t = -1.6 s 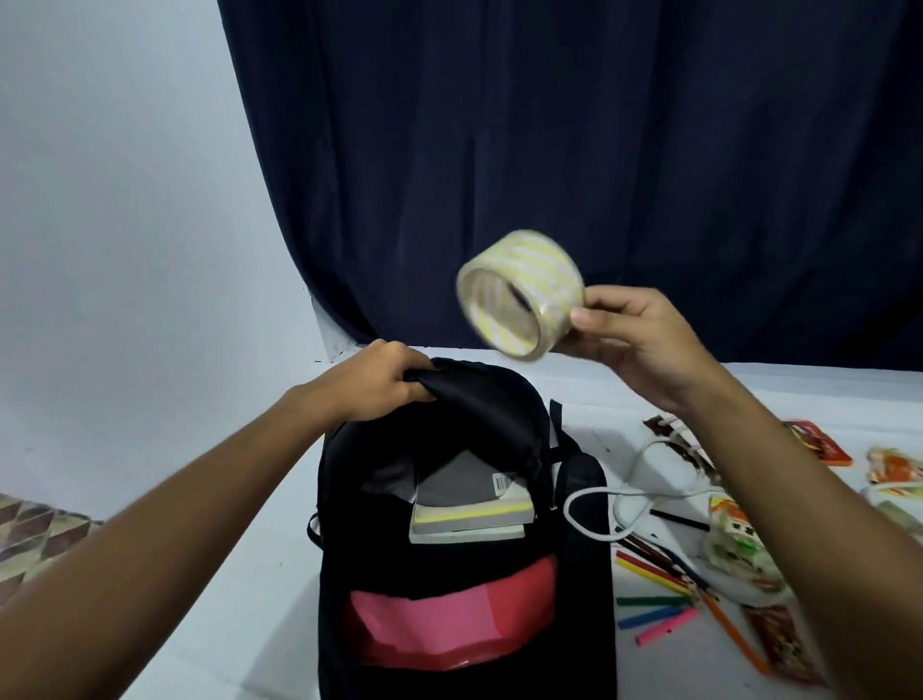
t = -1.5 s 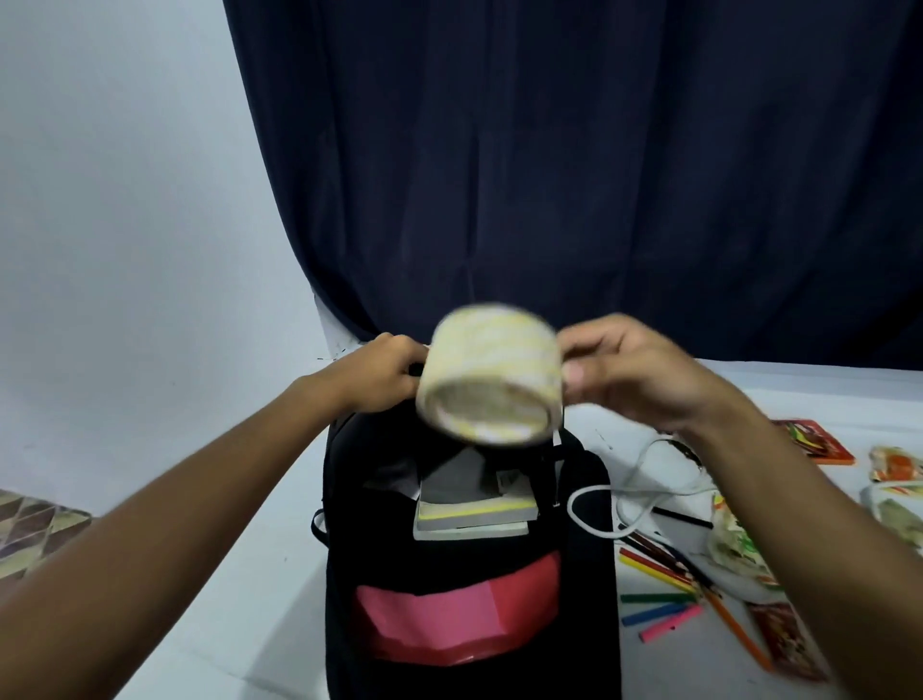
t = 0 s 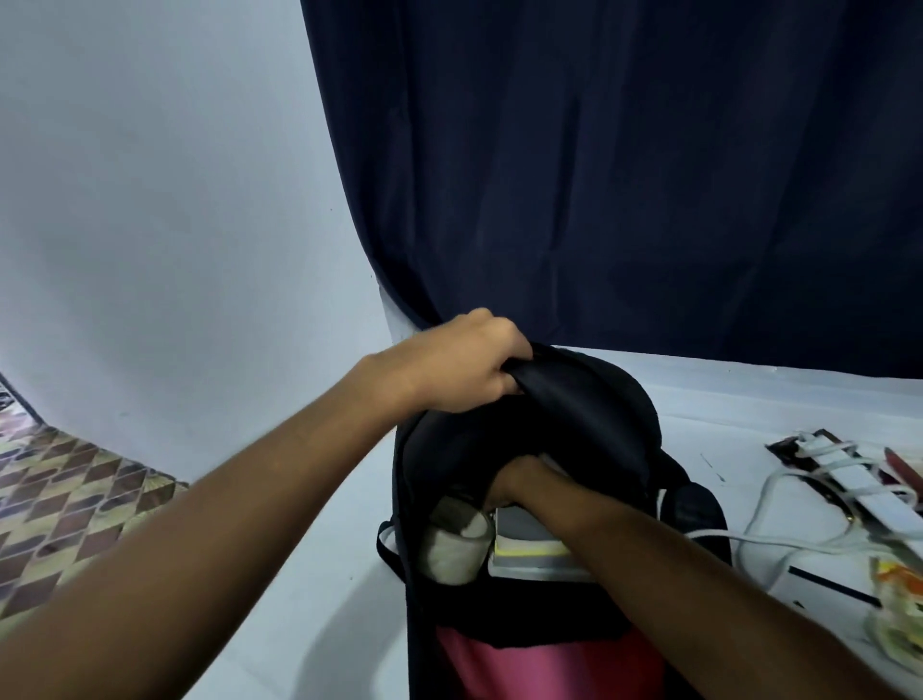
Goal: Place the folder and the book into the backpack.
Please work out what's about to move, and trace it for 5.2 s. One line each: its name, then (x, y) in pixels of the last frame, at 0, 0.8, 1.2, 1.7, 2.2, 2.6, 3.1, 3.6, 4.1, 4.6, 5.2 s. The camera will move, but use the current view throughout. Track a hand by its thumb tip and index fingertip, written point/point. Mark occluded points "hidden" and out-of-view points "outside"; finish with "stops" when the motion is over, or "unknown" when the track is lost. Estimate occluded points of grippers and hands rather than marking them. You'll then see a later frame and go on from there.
black backpack: (541, 577) (509, 538) (522, 545) (539, 544) (539, 551) (544, 511) (535, 550) (561, 558) (566, 559) (553, 575) (527, 586)
small pink and white packet: hidden (458, 467) (551, 463) (550, 441) (578, 458) (578, 458) (578, 458) (578, 458) (578, 458) hidden hidden
left hand: (512, 379)/(511, 383) (460, 304)/(482, 314) (515, 318)/(524, 318) (530, 326)/(528, 326) (548, 340)/(535, 339) (548, 355)/(548, 349) (525, 350)/(538, 334) (480, 451)/(513, 449) (535, 425)/(599, 390) (520, 544)/(588, 539) (853, 509)/(812, 510)
right hand: (486, 503)/(491, 480) (483, 451)/(477, 450) (541, 520)/(534, 457) (561, 477)/(561, 462) (482, 497)/(484, 485) (481, 462)/(479, 426) (545, 452)/(565, 385) (672, 414)/(653, 379) (745, 450)/(724, 414) (831, 534)/(806, 519) outside

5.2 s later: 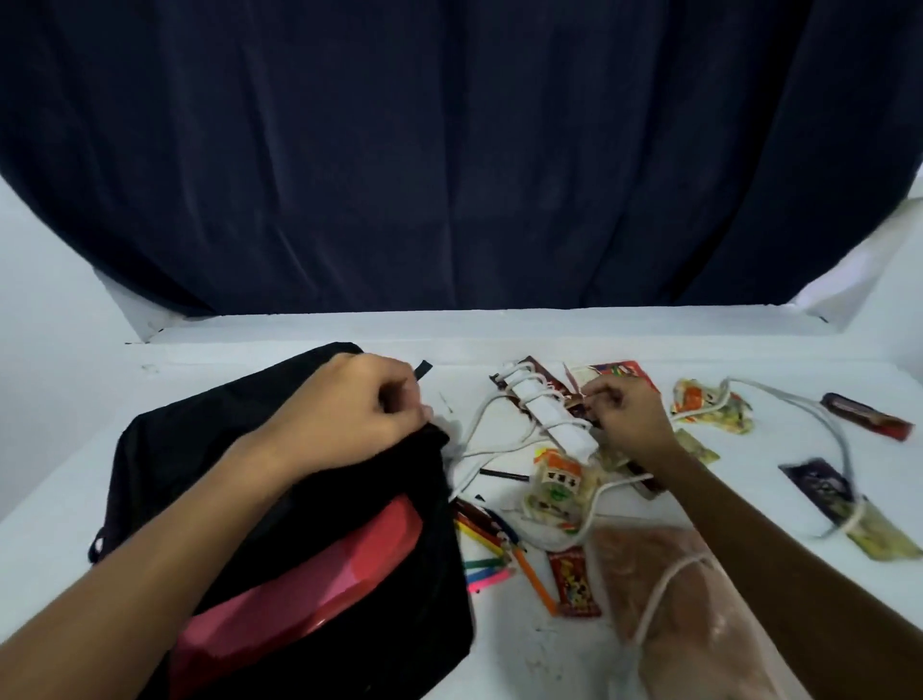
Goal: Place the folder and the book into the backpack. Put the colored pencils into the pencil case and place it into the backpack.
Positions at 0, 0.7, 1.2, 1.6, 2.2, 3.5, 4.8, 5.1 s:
black backpack: (288, 541) (240, 498) stops
red colour pencil box: (617, 377) (621, 370) (620, 471) (495, 549) (388, 558) (392, 648) (392, 639) (396, 637)
pink pencil: (490, 580) (490, 580) (490, 580) (490, 580) (490, 580) (442, 577) (405, 615) (407, 632)
left hand: (433, 411)/(409, 418) (571, 375)/(583, 366) (657, 426)/(643, 408) (513, 509)/(505, 511) (386, 510)/(390, 513) (359, 555)/(361, 585) (343, 555)/(357, 567) (347, 555)/(360, 570)
right hand: (599, 401)/(582, 398) (658, 350)/(645, 349) (664, 394)/(671, 389) (594, 530)/(581, 521) (410, 519)/(377, 534) (446, 569)/(443, 574) (414, 574)/(442, 551) (457, 552)/(464, 534)

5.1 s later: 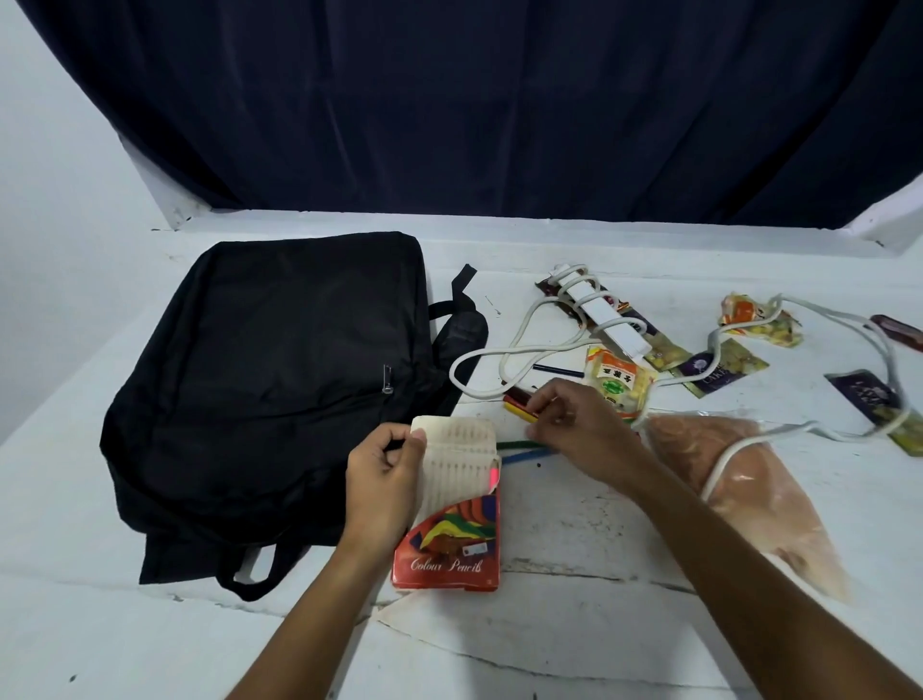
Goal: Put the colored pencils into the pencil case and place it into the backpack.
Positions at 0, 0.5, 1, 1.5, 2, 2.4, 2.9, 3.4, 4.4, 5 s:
red colour pencil box: (451, 512) (454, 518) (451, 524) stops
light blue pencil: (526, 456) (518, 420) (493, 476) (489, 494) stops
orange pencil: hidden hidden hidden hidden hidden (517, 463) (475, 471) (481, 480) hidden (481, 494)
green pencil: (519, 445) (519, 445) (519, 445) (519, 445) (519, 445) (519, 445) (519, 445) (519, 445) (463, 489) (473, 486)
right hand: (523, 432)/(529, 416) (536, 424)/(537, 429) (480, 467)/(495, 431) (497, 450)/(514, 405) (577, 455)/(580, 415) (514, 453)/(502, 454) (456, 485)/(484, 454) (459, 487)/(491, 444) (469, 484)/(455, 479) (488, 509)/(457, 506)

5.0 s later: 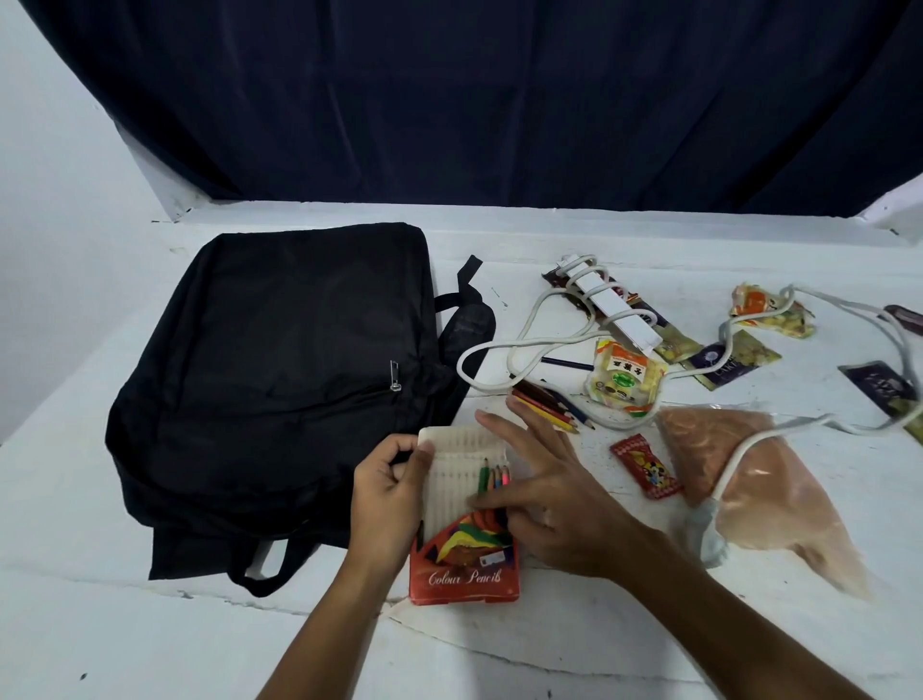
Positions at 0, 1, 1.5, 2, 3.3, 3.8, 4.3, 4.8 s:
yellow pencil: (545, 416) (529, 415) (520, 378) (475, 467) (478, 500) stops
red pencil: (544, 408) (544, 408) (544, 408) (544, 408) (544, 408) (544, 408) (529, 407) (522, 377)
right hand: (499, 504)/(467, 501) (554, 409)/(557, 404) (545, 386)/(544, 392) (468, 447)/(470, 423) (518, 463)/(503, 455) (518, 466)/(503, 458) (557, 411)/(549, 402) (543, 392)/(541, 397)

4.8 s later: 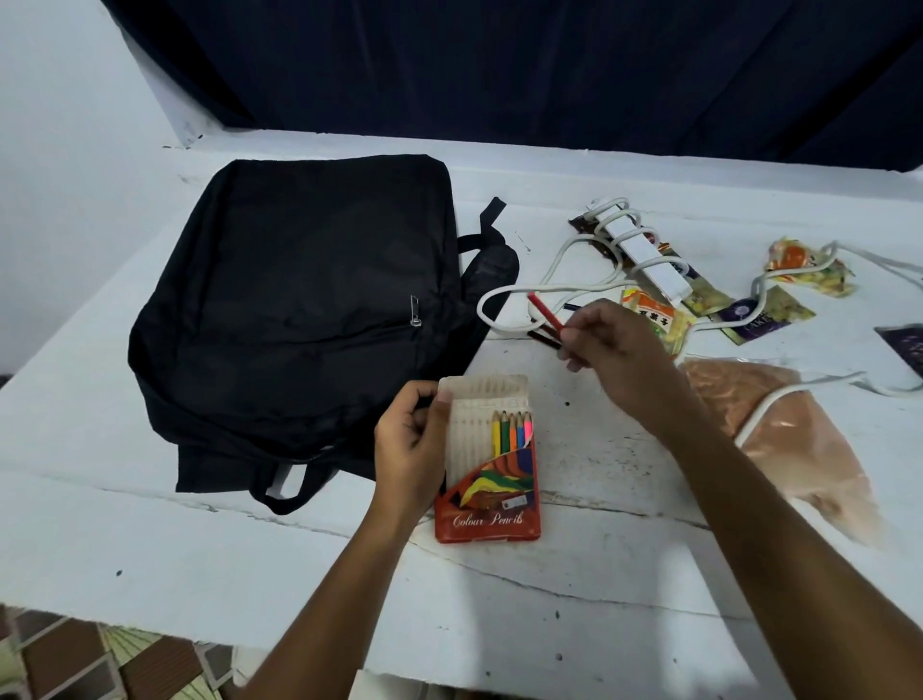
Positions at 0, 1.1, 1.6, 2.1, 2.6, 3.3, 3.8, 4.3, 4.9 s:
red pencil: (548, 315) (487, 438) stops
black pencil: (544, 339) (546, 341) (553, 306) (485, 407) (478, 440) stops
brown pencil: (559, 335) (559, 335) (559, 335) (559, 335) (559, 335) (558, 335) (490, 391) (471, 439) (471, 443)
right hand: (567, 334)/(564, 338) (560, 353)/(559, 346) (569, 320)/(571, 323) (473, 380)/(479, 386) (471, 397)/(495, 348) (583, 336)/(585, 336) (487, 349)/(488, 357) (459, 428)/(459, 361) (591, 356)/(586, 322)

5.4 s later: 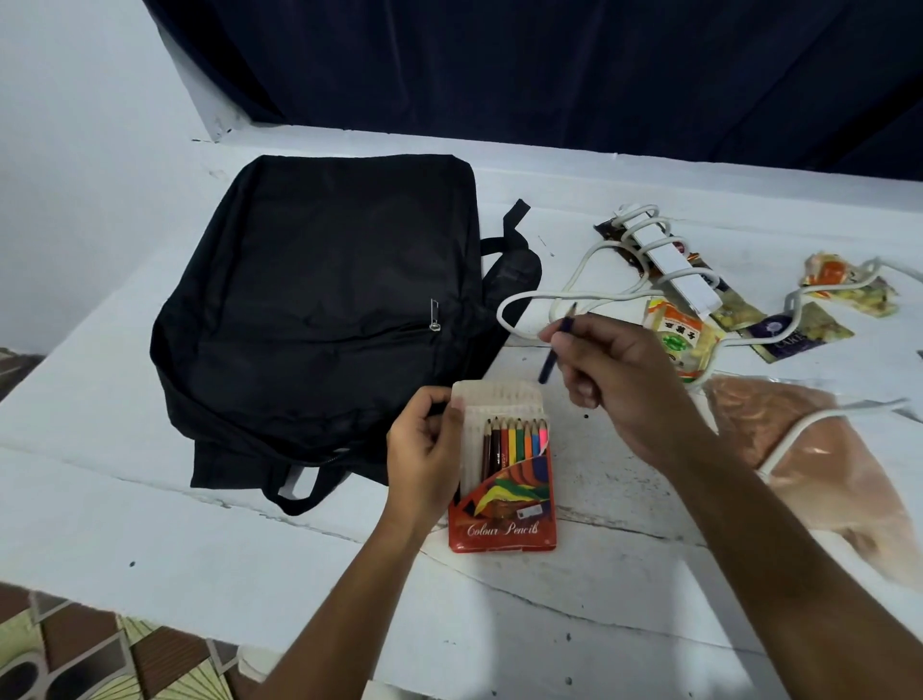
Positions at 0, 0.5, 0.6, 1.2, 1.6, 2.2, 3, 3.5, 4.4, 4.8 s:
dark blue pencil: (555, 348) (486, 412) (485, 422) (483, 434) (480, 446) (483, 454) stops
dark purple pencil: (615, 321) (615, 321) (615, 321) (615, 321) (615, 321) (607, 313) (470, 434) (467, 456) (477, 457) (477, 457)
left hand: (458, 398)/(468, 406) (456, 395)/(469, 403) (456, 395)/(468, 401) (454, 395)/(467, 405) (455, 396)/(467, 406) (456, 395)/(470, 404) (454, 392)/(469, 402) (454, 397)/(469, 403) (466, 398)/(471, 399) (480, 419)/(480, 398)
right hand: (553, 344)/(537, 342) (475, 394)/(482, 386) (474, 402)/(481, 392) (472, 415)/(487, 414) (472, 440)/(490, 398) (629, 327)/(634, 323) (488, 407)/(469, 413) (486, 458)/(464, 457) (530, 440)/(519, 398) (544, 434)/(545, 407)

